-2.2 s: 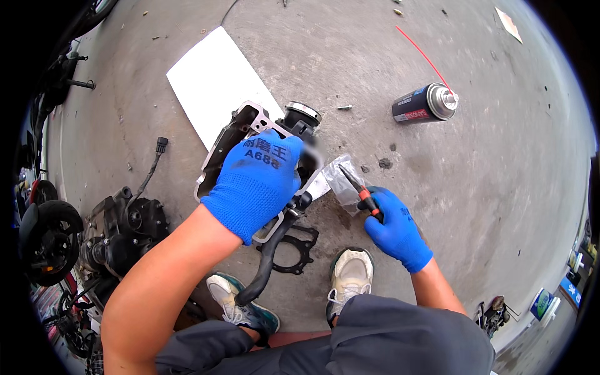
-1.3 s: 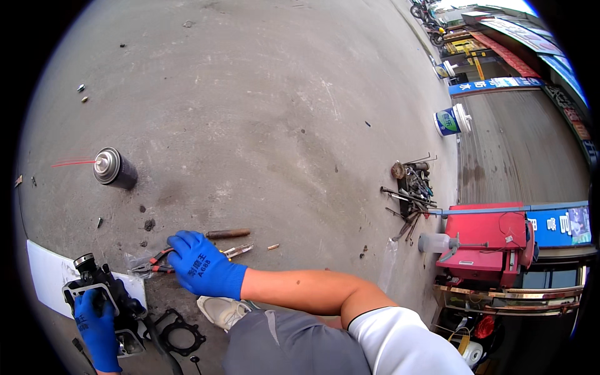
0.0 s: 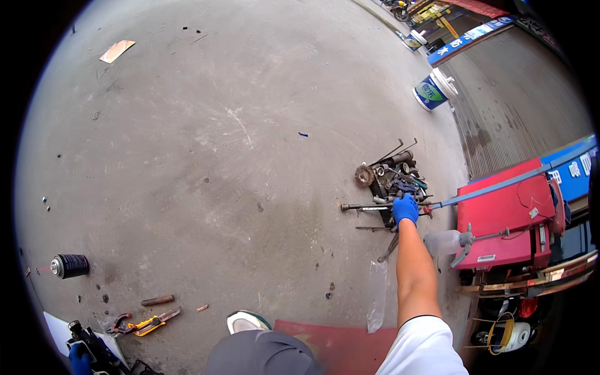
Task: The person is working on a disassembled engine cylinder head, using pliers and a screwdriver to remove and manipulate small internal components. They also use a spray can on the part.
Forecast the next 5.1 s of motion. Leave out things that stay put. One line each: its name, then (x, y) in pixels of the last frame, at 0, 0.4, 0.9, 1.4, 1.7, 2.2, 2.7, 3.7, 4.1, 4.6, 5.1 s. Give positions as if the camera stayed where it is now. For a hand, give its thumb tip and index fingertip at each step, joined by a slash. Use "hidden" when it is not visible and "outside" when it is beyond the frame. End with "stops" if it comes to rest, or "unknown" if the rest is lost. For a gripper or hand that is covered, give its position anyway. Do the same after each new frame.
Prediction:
engine cylinder head: (89, 352) (88, 350) (95, 368) stops
left hand: (82, 352)/(79, 343) (75, 350)/(70, 342) (157, 267)/(123, 226) unknown
right hand: (395, 197)/(400, 198) (391, 179)/(392, 175) (291, 112)/(282, 99) unknown

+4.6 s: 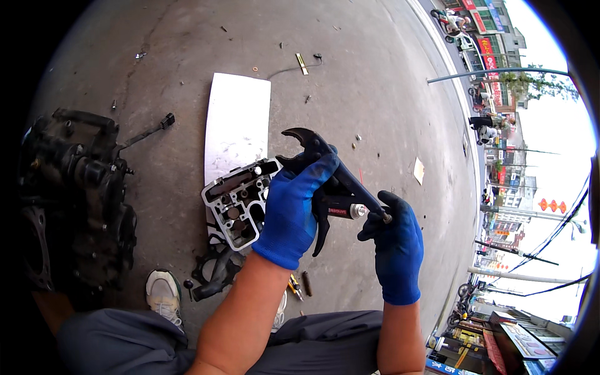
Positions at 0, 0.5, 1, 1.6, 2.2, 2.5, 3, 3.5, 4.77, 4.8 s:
dark locking pliers: (324, 174) (324, 175) (324, 173) (325, 168) (318, 167) (315, 167) (323, 167) (358, 192) (308, 221) (308, 220)
left hand: (324, 159)/(330, 151) (324, 160)/(331, 152) (327, 161)/(332, 153) (324, 160)/(329, 149) (318, 155)/(324, 145) (314, 151)/(321, 147) (324, 154)/(330, 151) (368, 195)/(367, 187) (309, 226)/(314, 229) (309, 225)/(315, 228)
right hand: (401, 204)/(378, 198) (399, 209)/(383, 201) (395, 217)/(378, 211) (391, 206)/(367, 209) (389, 206)/(379, 199) (390, 207)/(384, 198) (389, 209)/(377, 203) (374, 228)/(349, 223) (329, 250)/(319, 250) (328, 247)/(320, 248)

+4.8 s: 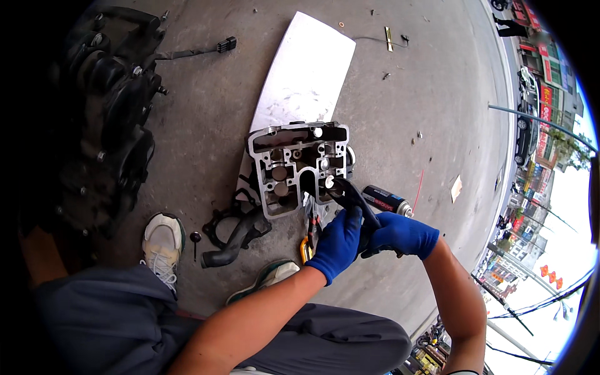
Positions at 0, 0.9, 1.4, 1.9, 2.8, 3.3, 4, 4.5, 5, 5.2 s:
dark locking pliers: (356, 206) (356, 197) (356, 196) (355, 196) (355, 201) (370, 215) (346, 200) (356, 217) (353, 203) (353, 202)
left hand: (356, 212)/(357, 217) (358, 207)/(362, 208) (359, 207)/(363, 209) (360, 208)/(360, 208) (333, 133)/(327, 126) (338, 130)/(327, 118) (321, 130)/(317, 123) (318, 137)/(313, 125) (321, 138)/(317, 130) (322, 137)/(318, 130)
right hand: (369, 244)/(357, 241) (374, 231)/(357, 221) (374, 228)/(357, 220) (370, 226)/(356, 218) (374, 233)/(357, 225) (383, 247)/(362, 230) (374, 245)/(336, 229) (375, 242)/(338, 222) (363, 223)/(341, 218) (358, 221)/(342, 221)

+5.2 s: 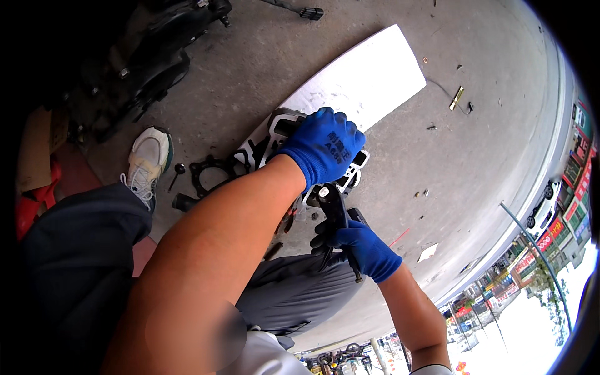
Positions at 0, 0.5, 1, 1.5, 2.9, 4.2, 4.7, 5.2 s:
dark locking pliers: (336, 219) (338, 218) (336, 215) (324, 252) (314, 219) (324, 219) (326, 220) (370, 269)
silver valve tappet bucket: (323, 192) (323, 192) (323, 192) (323, 192) (323, 192) (329, 191) (331, 193) (377, 242)
left hand: (344, 148)/(344, 139) (344, 148)/(344, 139) (344, 148)/(344, 139) (344, 149)/(346, 140) (330, 140)/(336, 128) (330, 142)/(337, 130) (333, 144)/(336, 132) (331, 139)/(336, 128)
right hand: (330, 238)/(317, 229) (332, 239)/(321, 228) (330, 238)/(321, 228) (324, 273)/(315, 260) (313, 240)/(286, 208) (319, 237)/(309, 217) (320, 235)/(313, 219) (365, 299)/(349, 281)

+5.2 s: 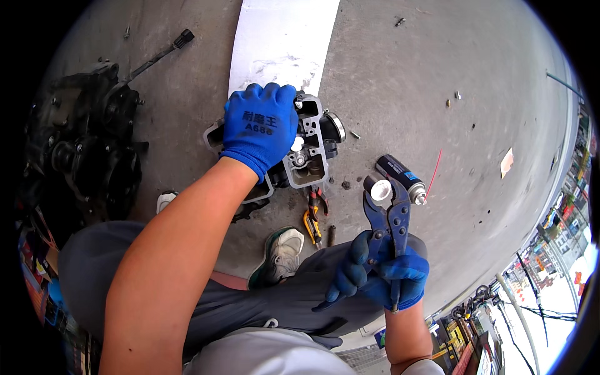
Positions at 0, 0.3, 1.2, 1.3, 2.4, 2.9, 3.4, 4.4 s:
dark locking pliers: (388, 230) (407, 228) (313, 238) (310, 232) (288, 219) (276, 192) (273, 193) (248, 223)
silver valve tappet bucket: (381, 191) (387, 179) (293, 228) (267, 202) hidden hidden hidden hidden
left hand: (286, 109)/(285, 95) (283, 101)/(282, 89) (288, 248)/(305, 222) (269, 225)/(279, 206) (180, 265)/(194, 251) (207, 246)/(230, 238) (206, 242)/(226, 237) (235, 247)/(251, 227)
right hand: (395, 272)/(361, 256) (389, 272)/(371, 245) (321, 240)/(331, 222) (319, 240)/(326, 219) (306, 239)/(311, 226) (286, 216)/(302, 206) (280, 215)/(295, 204) (238, 252)/(231, 241)

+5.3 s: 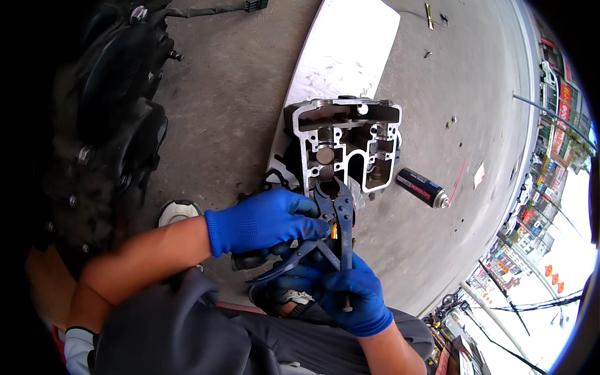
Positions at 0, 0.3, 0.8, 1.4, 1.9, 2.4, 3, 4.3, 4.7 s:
dark locking pliers: (336, 223) (346, 223) (341, 221) (348, 207) (348, 207) (344, 206) (344, 208) (364, 218) (345, 209)
engine cylinder head: (346, 145) (346, 145) (346, 145) (346, 145) (346, 145) (346, 145) (346, 145) (345, 146) (334, 137)
left hand: (327, 230)/(322, 225) (331, 242)/(334, 223) (353, 242)/(353, 249) (348, 196)/(357, 222) (349, 193)/(365, 213) (348, 197)/(371, 212) (348, 203)/(364, 215) (314, 204)/(328, 169) (302, 175)/(315, 169)
right hand: (332, 284)/(305, 243) (343, 290)/(320, 239) (372, 265)/(376, 241) (374, 247)/(383, 219) (367, 243)/(374, 212) (366, 238)/(367, 208) (364, 241)/(367, 209) (367, 248)/(377, 239) (343, 232)/(356, 215)

